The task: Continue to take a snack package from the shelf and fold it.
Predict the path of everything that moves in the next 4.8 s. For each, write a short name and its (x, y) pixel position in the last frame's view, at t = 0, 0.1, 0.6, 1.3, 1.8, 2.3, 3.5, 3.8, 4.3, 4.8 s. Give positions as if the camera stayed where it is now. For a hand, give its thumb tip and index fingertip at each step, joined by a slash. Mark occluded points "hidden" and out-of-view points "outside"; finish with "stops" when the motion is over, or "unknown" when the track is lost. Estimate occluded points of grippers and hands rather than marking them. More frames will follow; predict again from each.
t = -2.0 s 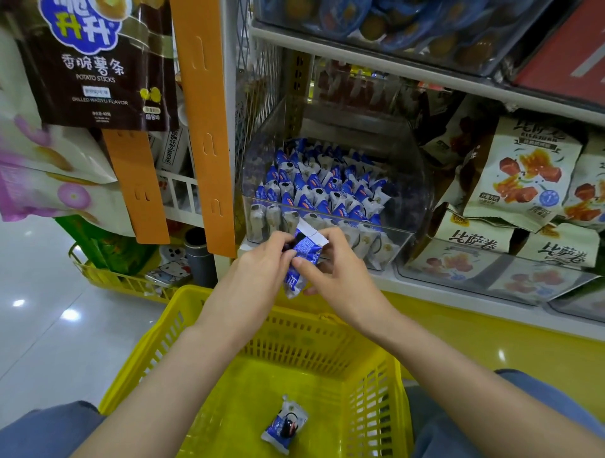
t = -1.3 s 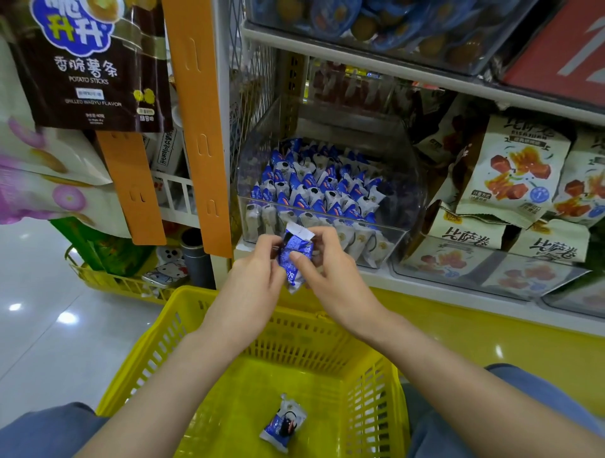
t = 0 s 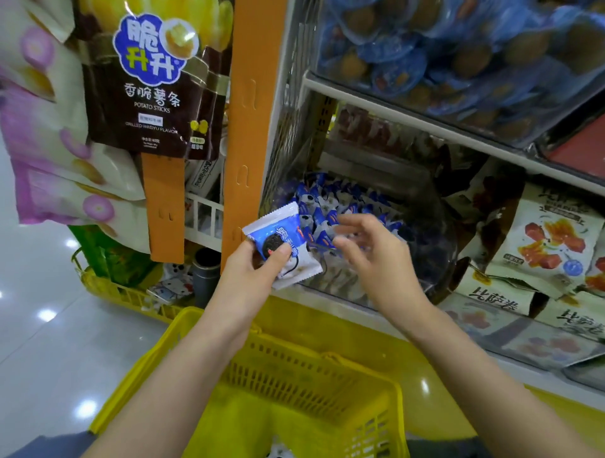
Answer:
blue and white cookie packet: (283, 246) (278, 241) (281, 230) (287, 237) (281, 234) (314, 232) hidden hidden hidden hidden
blue and white cookie packet: hidden hidden hidden (369, 187) (308, 262) (305, 279) (290, 249) (290, 250) (308, 284) (308, 312)
left hand: (290, 243)/(291, 235) (285, 237)/(286, 229) (285, 225)/(285, 217) (285, 228)/(285, 220) (306, 242)/(306, 242) (317, 260)/(313, 240) (299, 234)/(295, 230) (298, 235)/(293, 229) (321, 274)/(310, 258) (310, 274)/(312, 285)
right hand: (332, 236)/(333, 214) (352, 202)/(352, 188) (348, 205)/(354, 203) (384, 167)/(384, 167) (319, 241)/(321, 234) (322, 234)/(315, 232) (326, 198)/(335, 194) (334, 190)/(336, 189) (312, 249)/(303, 251) (318, 285)/(316, 286)

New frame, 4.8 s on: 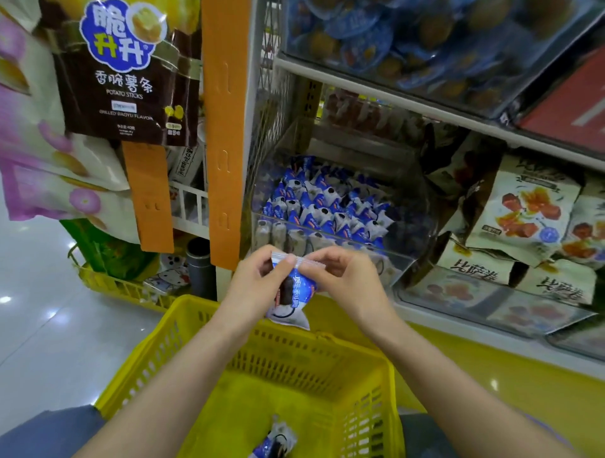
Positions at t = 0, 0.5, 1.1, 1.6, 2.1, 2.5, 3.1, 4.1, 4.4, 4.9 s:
blue and white cookie packet: (292, 291) (311, 252) (304, 285) (305, 301) (323, 240) (291, 239) (316, 252) (306, 266) (308, 261) (298, 259)
left hand: (293, 254)/(296, 265) (314, 264)/(305, 254) (299, 258)/(302, 271) (305, 258)/(309, 271) (287, 235)/(312, 251) (287, 239)/(295, 226) (310, 261)/(306, 243) (294, 255)/(292, 250) (293, 258)/(299, 234) (276, 226)/(305, 237)
right hand: (301, 264)/(299, 265) (336, 237)/(336, 240) (297, 277)/(302, 249) (302, 270)/(304, 268) (341, 237)/(340, 233) (302, 261)/(304, 241) (313, 255)/(313, 254) (298, 271)/(307, 255) (305, 260)/(314, 247) (306, 254)/(304, 239)

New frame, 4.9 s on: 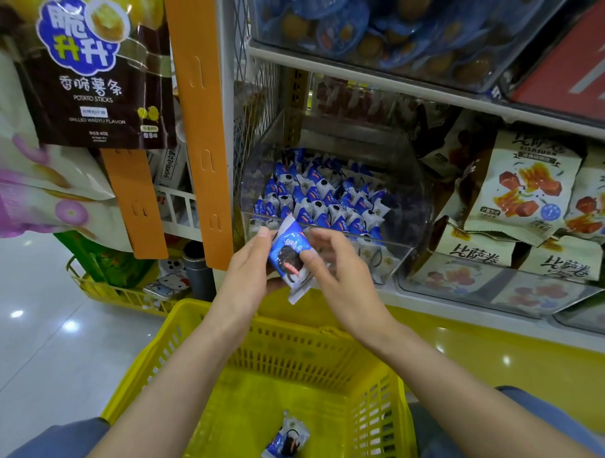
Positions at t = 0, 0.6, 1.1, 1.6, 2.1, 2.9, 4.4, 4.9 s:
blue and white cookie packet: (291, 257) (283, 249) (262, 217) (255, 194) (260, 200) (277, 210) (345, 158) (342, 184)
blue and white cookie packet: hidden hidden hidden hidden hidden (346, 174) (256, 206) (259, 206)
left hand: (265, 224)/(297, 234) (271, 223)/(292, 237) (257, 205)/(264, 198) (248, 186)/(254, 183) (251, 190)/(260, 187) (268, 197)/(275, 193) (257, 194)/(263, 187) (261, 193)/(265, 189)
right hand: (299, 251)/(296, 235) (293, 251)/(295, 242) (300, 207)/(304, 175) (337, 186)/(351, 183) (354, 169)/(356, 177) (341, 179)/(351, 184) (350, 152)/(353, 163) (335, 190)/(344, 181)

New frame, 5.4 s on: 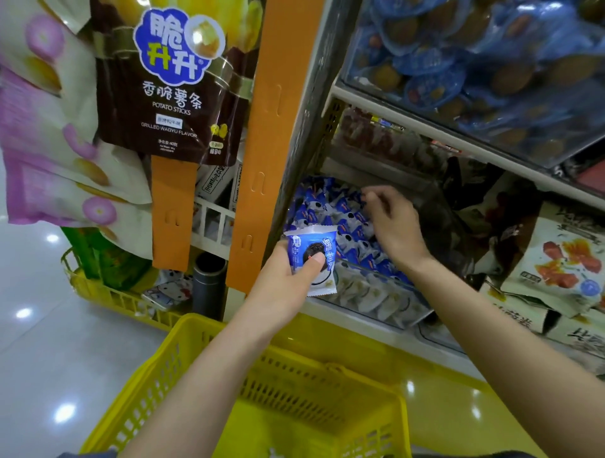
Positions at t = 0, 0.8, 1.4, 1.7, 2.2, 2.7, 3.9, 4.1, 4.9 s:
blue and white cookie packet: (313, 260) (334, 326) (343, 292) (328, 295) (333, 331) (352, 301) (305, 313) (298, 317) (288, 335)
left hand: (320, 246)/(314, 236) (333, 282)/(334, 294) (342, 293)/(329, 279) (314, 266)/(321, 270) (339, 285)/(339, 297) (328, 286)/(321, 296) (320, 318)/(311, 296) (294, 324)/(303, 298) (282, 310)/(278, 325)
right hand: (369, 191)/(359, 189) (338, 294)/(338, 299) (370, 278)/(364, 284) (336, 320)/(337, 302) (340, 292)/(339, 300) (362, 282)/(362, 286) (306, 312)/(290, 313) (298, 319)/(284, 309) (284, 335)/(280, 314)

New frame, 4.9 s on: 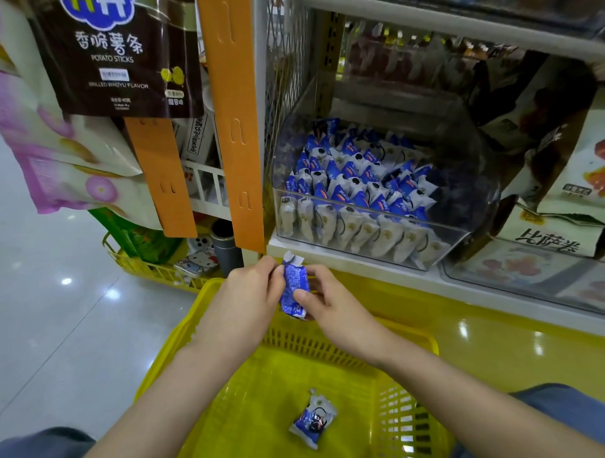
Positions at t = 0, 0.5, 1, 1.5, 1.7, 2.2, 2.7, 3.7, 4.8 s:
blue and white cookie packet: (294, 286) (306, 275) (306, 276) (298, 261) (309, 237) (306, 198) (302, 199) (316, 169) hidden
left hand: (284, 262)/(282, 277) (294, 266)/(303, 250) (296, 248)/(305, 262) (277, 234)/(292, 244) (320, 235)/(321, 232) (307, 195)/(311, 190) (304, 194)/(305, 186) (321, 206)/(328, 182) (307, 198)/(302, 180)
right hand: (291, 287)/(287, 267) (302, 274)/(297, 257) (282, 300)/(309, 243) (297, 269)/(297, 248) (314, 248)/(314, 235) (400, 154)/(407, 162) (395, 164)/(402, 170) (321, 184)/(314, 186) (394, 148)/(405, 158)

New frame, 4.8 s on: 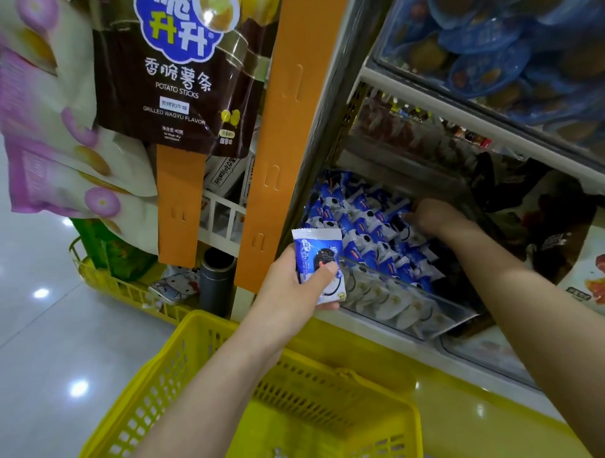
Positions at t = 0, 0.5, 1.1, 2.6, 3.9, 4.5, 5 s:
blue and white cookie packet: (320, 266) (323, 266) (325, 265) (350, 323) (313, 381) (332, 344) (315, 319)
left hand: (335, 258)/(332, 238) (337, 257)/(334, 240) (338, 256)/(332, 241) (347, 340)/(328, 317) (314, 343)/(307, 355) (305, 326)/(313, 328) (307, 318)/(315, 324)
right hand: (402, 212)/(413, 224) (399, 214)/(405, 217) (387, 202)/(387, 214) (375, 304)/(373, 308) (312, 347)/(312, 352) (347, 314)/(344, 321) (318, 355)/(312, 346)

